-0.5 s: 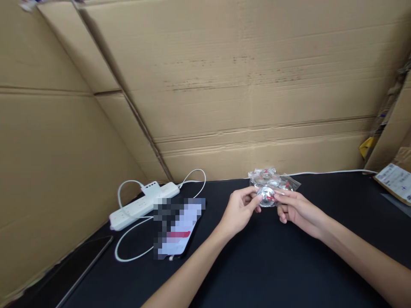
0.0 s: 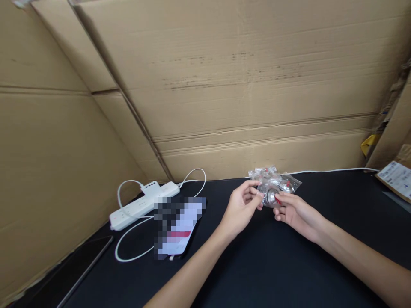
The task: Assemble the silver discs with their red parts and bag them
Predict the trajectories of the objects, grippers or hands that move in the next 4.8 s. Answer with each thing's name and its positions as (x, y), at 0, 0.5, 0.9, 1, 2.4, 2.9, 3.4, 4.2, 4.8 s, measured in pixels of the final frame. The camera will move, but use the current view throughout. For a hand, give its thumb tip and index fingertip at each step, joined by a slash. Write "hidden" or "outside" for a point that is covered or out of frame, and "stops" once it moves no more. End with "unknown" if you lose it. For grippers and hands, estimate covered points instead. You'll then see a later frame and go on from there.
clear plastic bag: (268, 196) (265, 199) (262, 192) (265, 193) (279, 225) stops
silver disc: hidden hidden hidden hidden hidden hidden (273, 198) (262, 197) (271, 199)
left hand: (267, 193)/(264, 185) (261, 191)/(261, 196) (252, 184)/(252, 188) (254, 184)/(254, 188) (276, 223)/(275, 222) (283, 213)/(283, 209) (275, 198)/(270, 201) (266, 197)/(266, 197) (278, 204)/(277, 196)
right hand: (274, 195)/(276, 197) (273, 196)/(276, 199) (282, 184)/(287, 193) (280, 189)/(293, 198) (282, 199)/(289, 204) (279, 187)/(278, 199) (271, 200)/(273, 196) (294, 216)/(294, 212) (277, 202)/(273, 203)

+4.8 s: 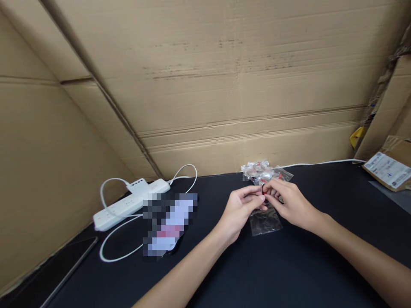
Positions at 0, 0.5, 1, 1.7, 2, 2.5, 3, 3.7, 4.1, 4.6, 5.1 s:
silver disc: (285, 199) (284, 198) (284, 198) (286, 201) (280, 189) (270, 190) (284, 176) (273, 186) (282, 192) (289, 197) (288, 199)
small red plastic part: (258, 192) (263, 194) (289, 178) (286, 183) (285, 184) (274, 190) (290, 173) (284, 184) (280, 190) (299, 183) (293, 189)
left hand: (268, 197)/(267, 189) (271, 199)/(268, 188) (257, 185)/(258, 177) (259, 185)/(263, 185) (261, 186)/(265, 185) (267, 191)/(269, 184) (256, 182)/(260, 176) (264, 191)/(266, 182) (263, 191)/(266, 180) (258, 186)/(263, 179) (260, 188)/(267, 182)
right hand: (268, 195)/(264, 196) (268, 200)/(270, 198) (286, 175)/(286, 176) (284, 200)/(289, 205) (277, 190)/(279, 195) (266, 191)/(264, 196) (287, 169)/(289, 174) (269, 180)/(270, 192) (265, 189)/(262, 197) (288, 191)/(291, 195) (285, 181)/(279, 185)

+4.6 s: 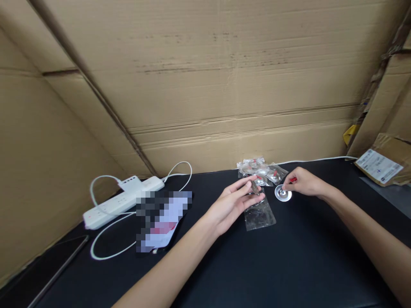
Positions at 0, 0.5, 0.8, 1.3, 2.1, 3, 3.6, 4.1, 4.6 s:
small red plastic part: (293, 181) (287, 186) (283, 189) (277, 188) (263, 186) (265, 188) (266, 188) (265, 189) (256, 188)
left hand: (252, 183)/(258, 177) (255, 185)/(261, 180) (254, 185)/(260, 179) (255, 187)/(261, 180) (257, 186)/(262, 178) (257, 189)/(262, 179) (258, 188)/(260, 180) (266, 198)/(258, 190) (258, 192)/(261, 188)
right hand: (283, 188)/(285, 192) (280, 178)/(273, 183) (280, 195)/(276, 197) (273, 185)/(271, 185) (265, 187)/(260, 187) (260, 191)/(255, 191) (259, 191)/(257, 193) (255, 197)/(259, 195) (260, 190)/(260, 191)

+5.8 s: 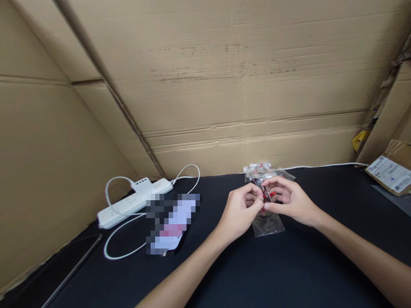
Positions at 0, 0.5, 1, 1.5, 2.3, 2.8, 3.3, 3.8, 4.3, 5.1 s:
silver disc: (266, 194) (268, 194) (266, 195) (263, 195) (265, 210) (267, 212) stops
silver disc: (289, 200) (289, 200) (289, 200) (289, 200) (290, 201) (278, 195) (269, 191) (268, 191) stops
small red plastic part: (272, 194) (263, 196) (267, 196) (257, 195) (266, 210) stops
small red plastic part: hidden hidden (287, 202) (287, 202) (285, 201) (276, 189) (267, 184) (275, 179) (266, 191) (272, 190)
left hand: (265, 200)/(264, 201) (259, 200)/(260, 200) (266, 193)/(264, 186) (269, 196)/(267, 184) (271, 222)/(266, 210) (269, 202)/(269, 191) (275, 200)/(273, 179) (271, 193)/(271, 182) (265, 192)/(269, 181) (266, 193)/(270, 182)
right hand: (266, 209)/(263, 187) (268, 208)/(268, 188) (266, 208)/(266, 189) (276, 184)/(273, 182) (289, 200)/(289, 204) (274, 191)/(275, 192) (268, 187)/(270, 189) (273, 183)/(276, 184) (271, 191)/(261, 190) (268, 193)/(265, 189)

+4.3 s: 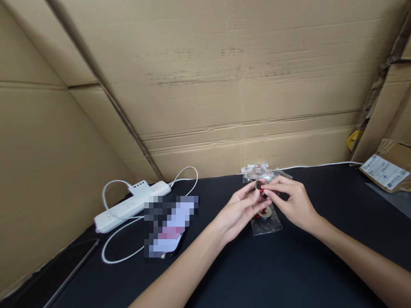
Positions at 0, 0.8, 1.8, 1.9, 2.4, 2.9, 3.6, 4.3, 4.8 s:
silver disc: (265, 212) (265, 212) (265, 212) (265, 212) (265, 212) (265, 212) (265, 212) (265, 212) (259, 201)
silver disc: (259, 188) (260, 189) (262, 192) (262, 192) (261, 192) (262, 193) (267, 191) (274, 188) (272, 183)
small red plastic part: (264, 211) (264, 211) (264, 211) (264, 211) (264, 211) (264, 211) (264, 211) (265, 212) (260, 202)
small red plastic part: (263, 191) (269, 190) (269, 193) (268, 192) (267, 192) (267, 194) (262, 193) (273, 189) (267, 187)
left hand: (262, 192)/(266, 181) (263, 193)/(267, 182) (268, 199)/(267, 183) (267, 198)/(266, 182) (267, 197)/(262, 192) (264, 193)/(263, 198) (262, 190)/(259, 198) (267, 209)/(261, 212) (265, 199)/(263, 199)
right hand: (268, 191)/(258, 190) (265, 193)/(262, 189) (265, 196)/(262, 195) (264, 196)/(261, 191) (263, 204)/(259, 184) (263, 206)/(260, 185) (266, 203)/(267, 186) (271, 184)/(269, 188) (270, 182)/(266, 180)

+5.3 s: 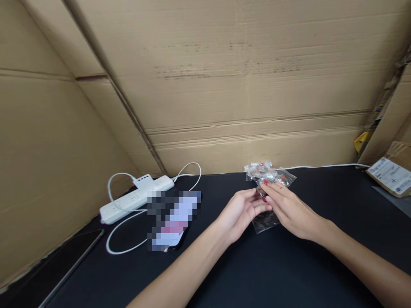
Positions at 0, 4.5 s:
left hand: (260, 190)/(268, 190) (257, 182)/(259, 182)
right hand: (268, 201)/(256, 187) (273, 190)/(266, 181)

